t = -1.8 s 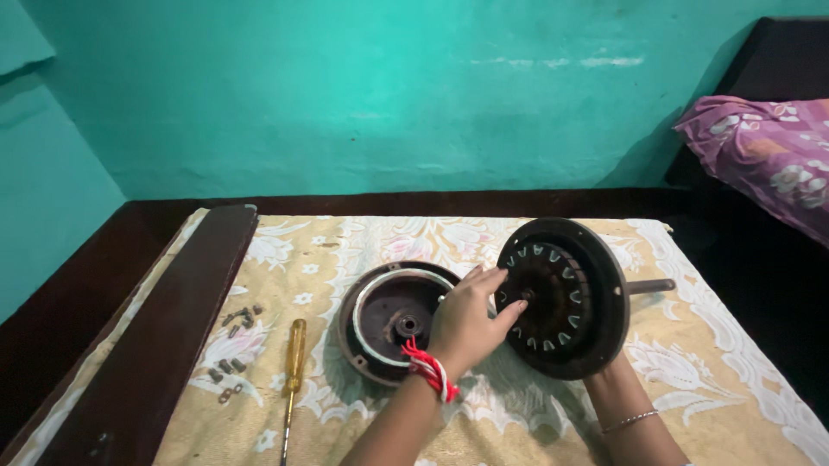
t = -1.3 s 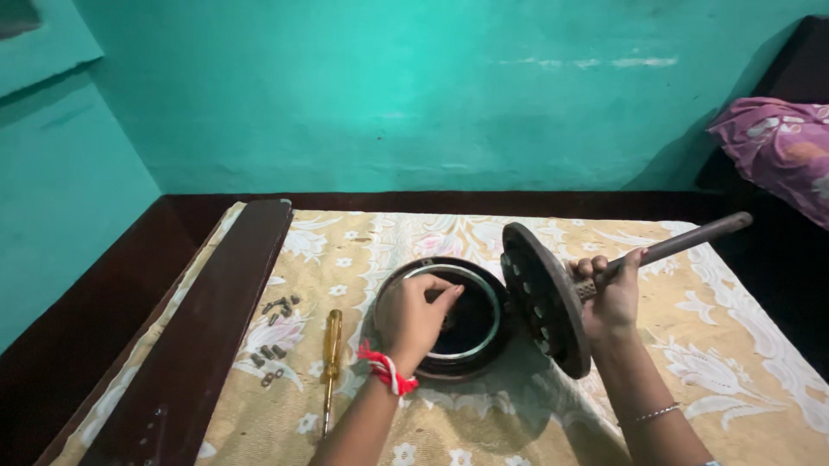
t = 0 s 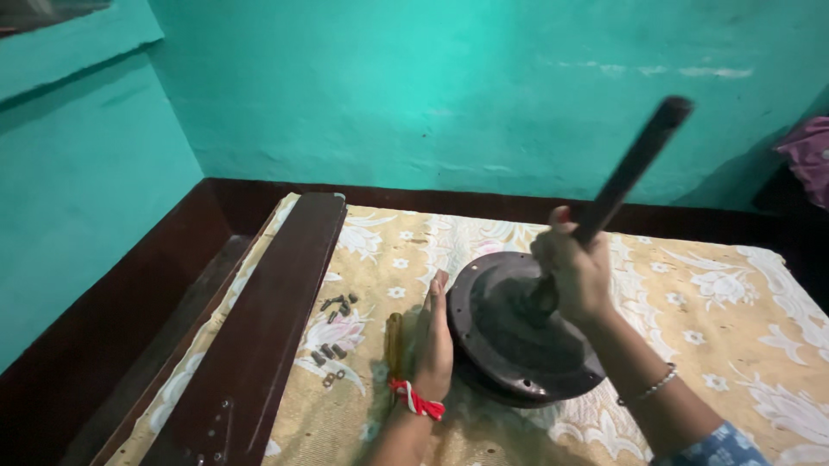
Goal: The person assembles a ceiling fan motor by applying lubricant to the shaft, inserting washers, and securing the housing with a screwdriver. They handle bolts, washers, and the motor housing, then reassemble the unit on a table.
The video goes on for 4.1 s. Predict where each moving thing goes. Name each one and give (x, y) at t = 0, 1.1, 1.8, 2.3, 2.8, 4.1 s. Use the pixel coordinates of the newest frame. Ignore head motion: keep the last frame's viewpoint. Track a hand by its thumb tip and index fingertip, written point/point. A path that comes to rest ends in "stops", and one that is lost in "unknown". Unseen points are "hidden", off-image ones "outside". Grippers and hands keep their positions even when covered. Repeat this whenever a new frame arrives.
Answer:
dark fan motor cover with downrod: (541, 304) (539, 308) (535, 310) (535, 313) (541, 312) (513, 306)
left hand: (433, 289)/(440, 273) (556, 297)/(523, 269) (562, 317)/(510, 265) (587, 335)/(486, 252) (585, 368)/(483, 253) (436, 303)/(438, 293)
right hand: (559, 215)/(560, 245) (646, 335)/(590, 315) (644, 343)/(576, 318) (645, 342)/(576, 323) (651, 344)/(579, 319) (588, 323)/(570, 322)

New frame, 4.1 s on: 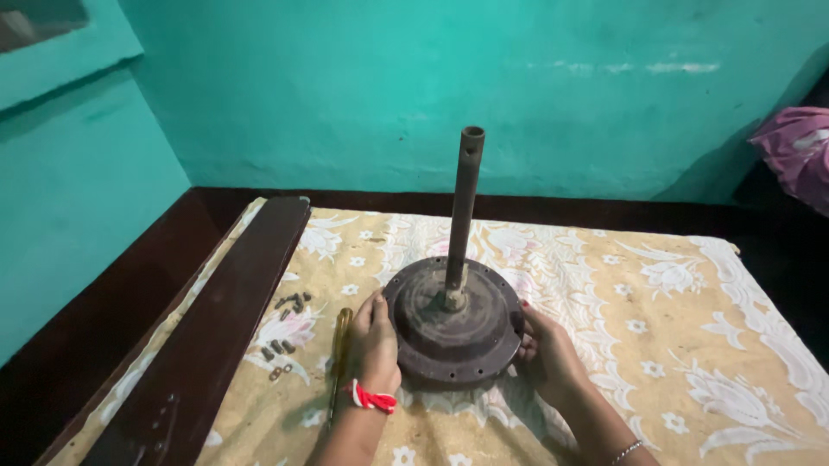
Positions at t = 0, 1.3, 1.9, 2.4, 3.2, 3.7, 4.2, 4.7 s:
dark fan motor cover with downrod: (453, 298) (456, 306) (461, 307) (464, 308) (446, 300) (451, 296) (454, 301) (468, 313)
yellow-handled screwdriver: (341, 356) (342, 373) (340, 273) (492, 288) (515, 268) (564, 280) (567, 263) (536, 256)
left hand: (379, 297)/(385, 288) (355, 331)/(334, 327) (338, 250)/(323, 234) (494, 280)/(476, 250) (522, 267)/(495, 238) (571, 293)/(590, 246) (571, 270)/(573, 217) (550, 257)/(558, 208)
right hand: (523, 310)/(508, 310) (527, 337)/(509, 299) (530, 341)/(512, 299) (535, 339)/(505, 294) (531, 334)/(506, 298) (529, 326)/(510, 319) (531, 319)/(507, 310) (527, 315)/(507, 298)

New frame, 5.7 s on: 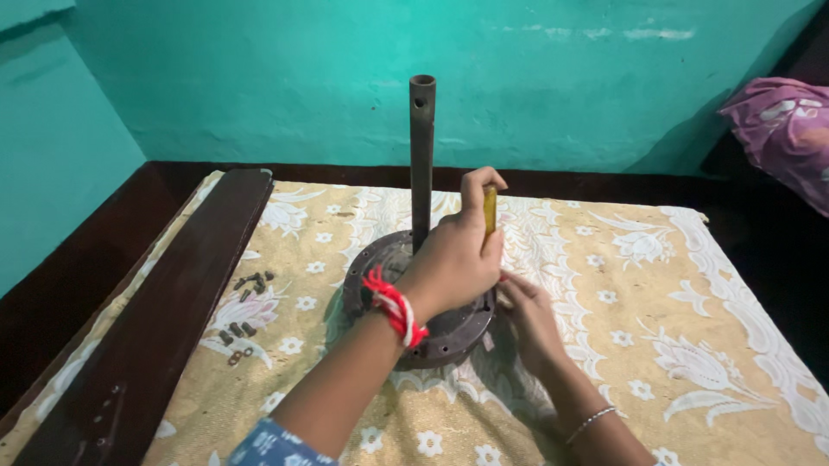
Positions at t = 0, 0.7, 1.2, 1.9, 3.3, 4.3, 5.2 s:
yellow-handled screwdriver: (490, 223) (489, 227) (495, 236) (471, 245) (519, 211) (490, 247) (339, 249)
left hand: (502, 230)/(491, 180) (507, 222)/(502, 198) (532, 230)/(527, 236) (500, 226)/(494, 265) (538, 196)/(533, 229) (516, 233)/(511, 275) (352, 228)/(336, 204)
right hand: (500, 279)/(488, 270) (415, 169)/(384, 143) (387, 117)/(401, 131) (465, 365)/(491, 280) (460, 360)/(475, 301) (454, 363)/(484, 292) (457, 365)/(492, 271)

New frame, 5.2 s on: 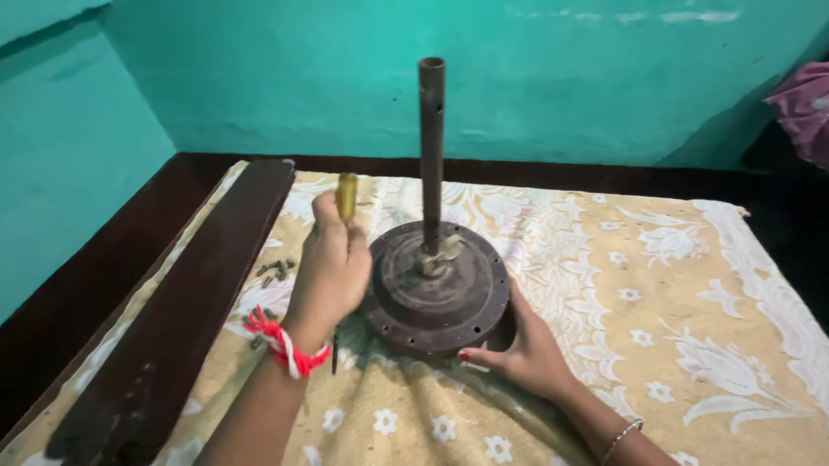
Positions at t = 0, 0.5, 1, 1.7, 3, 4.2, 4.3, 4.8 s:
yellow-handled screwdriver: (343, 239) hidden hidden hidden (342, 278) (330, 232) (347, 235) (354, 240)
left hand: (358, 218)/(342, 194) (409, 324)/(372, 248) (411, 362)/(374, 243) (409, 357)/(376, 235) (375, 350)/(358, 266) (349, 255)/(338, 232) (362, 259)/(349, 237) (366, 269)/(347, 241)
right hand: (462, 359)/(502, 265) (470, 356)/(506, 268) (474, 352)/(491, 245) (468, 361)/(504, 242) (470, 351)/(504, 243) (476, 351)/(497, 253) stops

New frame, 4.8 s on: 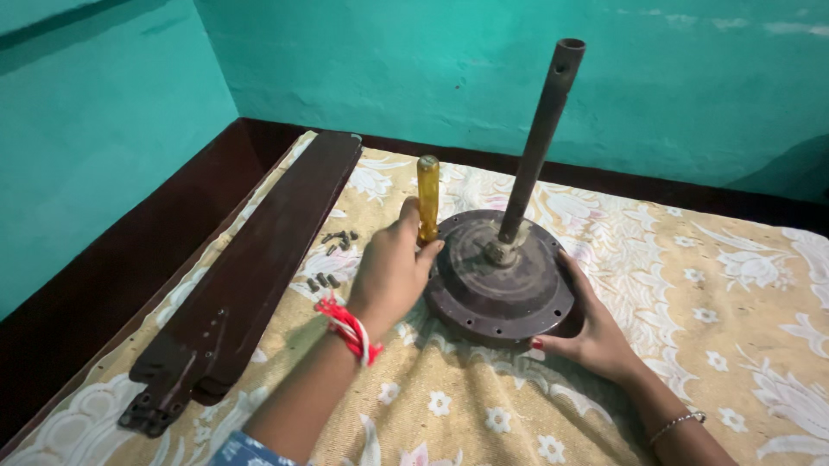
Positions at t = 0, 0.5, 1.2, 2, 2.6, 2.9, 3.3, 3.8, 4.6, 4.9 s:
dark fan motor cover with downrod: (501, 254) (503, 258) (499, 253) (489, 248) (480, 241) (491, 249) (480, 243) (496, 250) (509, 254) (496, 257)
round motor housing bowl with silver ring: (499, 342) (496, 344) (487, 338) hidden hidden hidden hidden (515, 342) (529, 342) (517, 347)
yellow-handled screwdriver: (427, 217) (445, 210) (456, 206) (410, 204) (403, 201) (405, 202) (400, 195) (437, 227) (458, 183) (415, 217)
left hand: (435, 247)/(419, 218) (443, 236)/(439, 203) (445, 242)/(440, 206) (430, 236)/(420, 217) (432, 231)/(423, 220) (429, 241)/(422, 214) (406, 199)/(413, 201) (439, 239)/(432, 232) (475, 214)/(474, 220) (434, 227)/(430, 223)
right hand: (531, 347)/(562, 253) (530, 347)/(559, 255) (524, 290)/(560, 220) (506, 213)/(506, 194) (448, 271)/(473, 241) (427, 308)/(429, 278) (435, 329)/(468, 273) (481, 342)/(595, 281) (489, 352)/(585, 286) (484, 349)/(581, 276)

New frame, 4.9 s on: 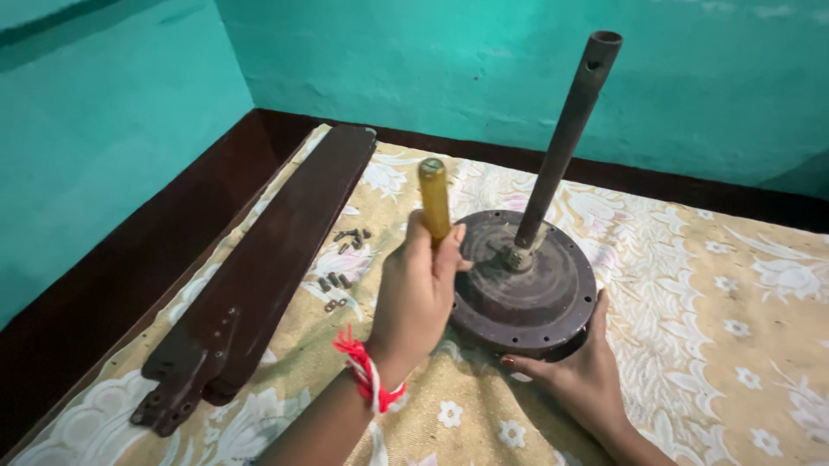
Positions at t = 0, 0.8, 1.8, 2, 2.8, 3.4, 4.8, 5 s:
round motor housing bowl with silver ring: (538, 353) (531, 351) (540, 351) (542, 352) (552, 348) (549, 346) (559, 339) (558, 340)
yellow-handled screwdriver: (438, 220) (418, 232) (449, 264) (457, 266) (479, 267) (531, 243) (579, 236) (588, 233)
left hand: (458, 232)/(453, 226) (445, 209)/(449, 253) (482, 237)/(478, 285) (490, 239)/(486, 288) (516, 242)/(513, 287) (573, 248)/(544, 287) (621, 235)/(596, 278) (626, 237)/(601, 279)
right hand: (504, 357)/(609, 283) (498, 355)/(613, 285) (500, 358)/(577, 281) (501, 359)/(577, 278) (510, 353)/(579, 272) (508, 352)/(603, 275) (520, 342)/(582, 268) (519, 345)/(582, 272)

